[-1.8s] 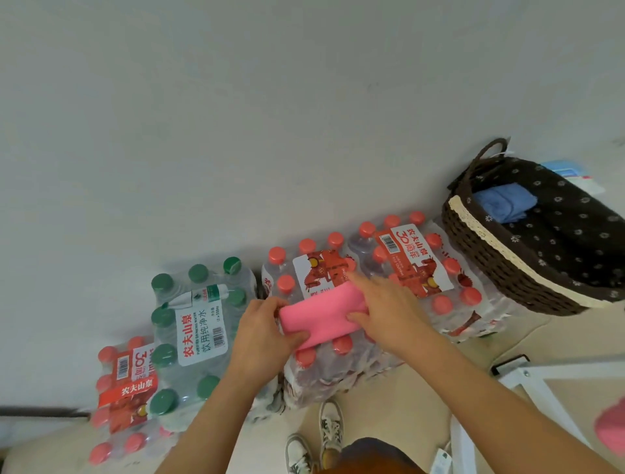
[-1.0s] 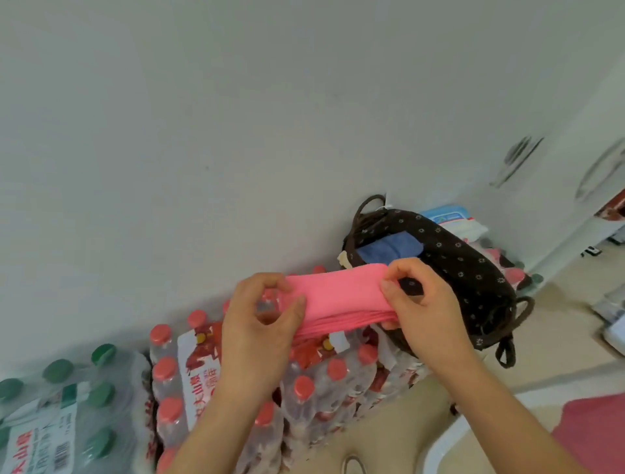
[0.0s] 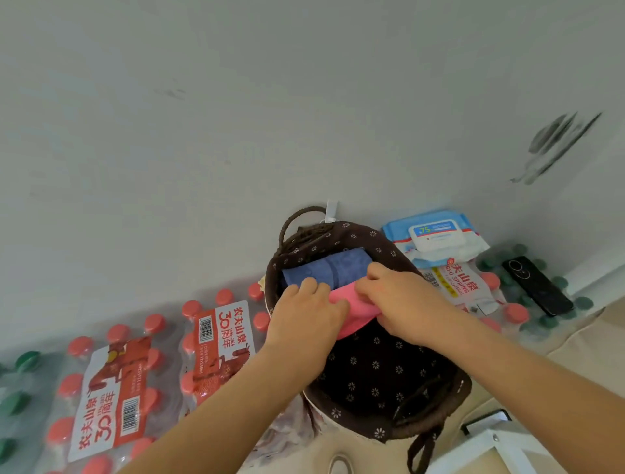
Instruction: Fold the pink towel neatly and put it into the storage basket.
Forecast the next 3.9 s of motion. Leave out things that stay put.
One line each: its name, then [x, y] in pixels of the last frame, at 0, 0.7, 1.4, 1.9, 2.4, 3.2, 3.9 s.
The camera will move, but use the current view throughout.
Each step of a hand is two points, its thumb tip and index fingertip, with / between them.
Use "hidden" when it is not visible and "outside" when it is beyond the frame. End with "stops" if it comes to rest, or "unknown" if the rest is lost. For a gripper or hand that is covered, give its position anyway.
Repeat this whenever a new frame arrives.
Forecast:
pink towel: [353, 307] [346, 318] [342, 329] [346, 324] [357, 314] stops
left hand: [320, 324]/[335, 305] [340, 316]/[321, 316] [316, 326]/[336, 276] [331, 315]/[318, 320] [363, 347]/[340, 370] outside outside
right hand: [380, 308]/[367, 300] [349, 316]/[364, 298] [345, 318]/[341, 272] [359, 329]/[349, 308] [442, 349]/[433, 315] outside outside

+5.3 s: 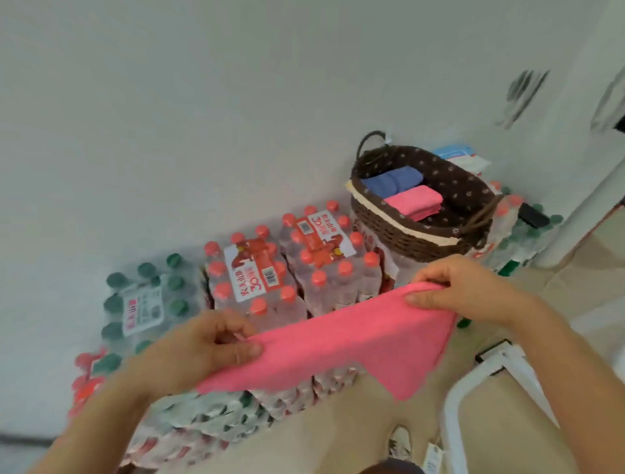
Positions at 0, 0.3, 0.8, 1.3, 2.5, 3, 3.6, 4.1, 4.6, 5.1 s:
pink towel: [352, 342] [234, 373] [225, 294] [232, 281] [230, 281] [230, 281] [264, 285] [267, 287] [274, 282] [282, 284]
left hand: [268, 343]/[259, 362] [139, 364]/[143, 365] [78, 289]/[96, 276] [105, 273]/[96, 271] [133, 353]/[138, 310] [197, 293]/[209, 272] [317, 200]/[314, 208] [305, 211]/[315, 212] [318, 197]/[319, 196] [320, 210]/[330, 202]
right hand: [403, 301]/[409, 304] [334, 281]/[339, 283] [296, 208]/[288, 206] [239, 221]/[246, 211] [139, 329]/[162, 300] [272, 263]/[289, 254] [364, 259]/[370, 250] [365, 263]/[362, 253] [373, 252]/[376, 252] [384, 260]/[385, 259]

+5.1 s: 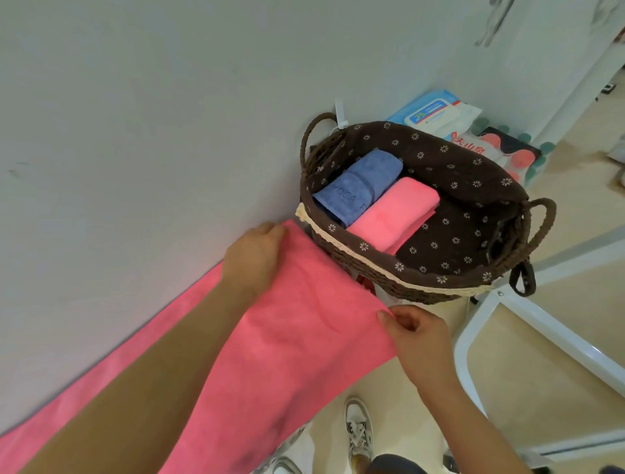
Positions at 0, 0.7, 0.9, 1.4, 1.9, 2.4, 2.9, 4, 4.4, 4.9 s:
pink towel: [249, 376] [152, 432] [158, 432] [123, 460] outside outside outside outside outside outside
left hand: [269, 249]/[280, 231] [262, 363]/[271, 334] [251, 378]/[252, 339] [130, 447]/[135, 441] outside outside outside outside outside outside
right hand: [379, 312]/[381, 316] [274, 281]/[244, 257] [267, 272]/[240, 255] [215, 286]/[201, 287] outside outside [99, 392]/[99, 376] outside outside [60, 420]/[41, 419]

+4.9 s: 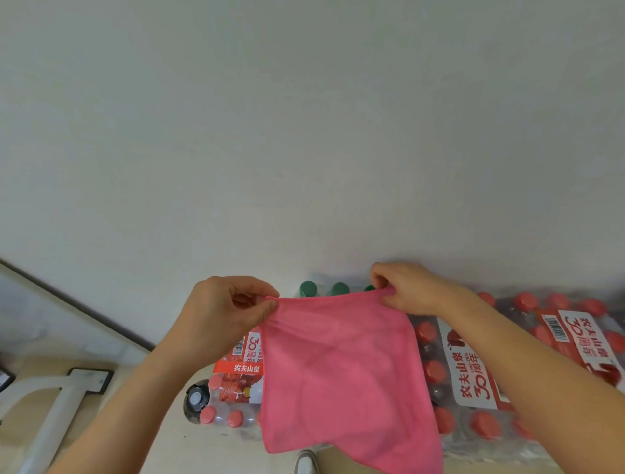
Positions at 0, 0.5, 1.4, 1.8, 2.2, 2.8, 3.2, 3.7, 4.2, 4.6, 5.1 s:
pink towel: [347, 376] [341, 374] [452, 324] [553, 273] [463, 331] [400, 355] [396, 360] [387, 362] [395, 341] [489, 352] outside
left hand: [272, 302]/[279, 300] [252, 292]/[258, 290] [338, 224]/[347, 220] [422, 181]/[436, 178] [317, 281]/[336, 271] [294, 340]/[305, 314] outside/[402, 454] outside [359, 407]/[351, 412] [367, 313]/[363, 325] [456, 211]/[459, 213]
right hand: [384, 299]/[379, 289] [400, 290]/[391, 290] outside outside [558, 420]/[572, 427] [399, 469]/[392, 464] [388, 466]/[408, 455] [441, 429]/[426, 381] [501, 341]/[482, 327] outside outside

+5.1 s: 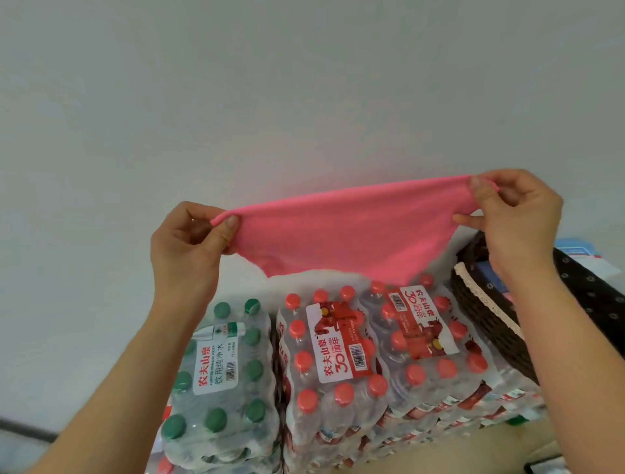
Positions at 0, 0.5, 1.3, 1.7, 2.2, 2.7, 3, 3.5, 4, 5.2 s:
pink towel: [356, 232] [359, 355] [362, 346] [354, 345] [358, 336] [353, 335] [349, 333] [342, 356] [282, 373] [277, 376]
left hand: [234, 217]/[227, 217] [271, 425]/[269, 424] [287, 312]/[283, 312] [280, 316]/[282, 312] [317, 360]/[321, 353] [316, 380]/[311, 381] [319, 391]/[311, 379] [266, 333]/[257, 324] [238, 354]/[242, 342] [346, 346]/[345, 347]
right hand: [473, 177]/[477, 175] [456, 367]/[455, 367] [432, 298]/[431, 299] [411, 293]/[414, 297] [400, 343]/[391, 317] [402, 365]/[395, 352] [419, 349]/[412, 343] [415, 298]/[412, 283] [350, 324]/[353, 308] [335, 319]/[351, 333]

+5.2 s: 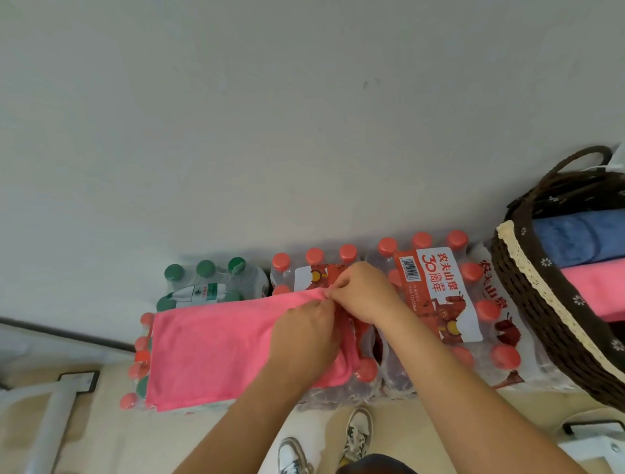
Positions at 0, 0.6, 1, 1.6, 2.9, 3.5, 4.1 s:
pink towel: [249, 349] [250, 347] [264, 345] [264, 326] [271, 310] [310, 363] [321, 329]
left hand: [332, 321]/[331, 323] [330, 369]/[348, 363] [174, 321]/[177, 311] [184, 332]/[191, 327] [232, 275]/[231, 292] [291, 432]/[296, 436] [284, 287]/[279, 301]
right hand: [324, 289]/[342, 306] [329, 279]/[332, 270] [331, 300]/[329, 294] [169, 354]/[204, 336] [311, 289]/[299, 286] [376, 430]/[371, 423] [339, 279]/[351, 296]

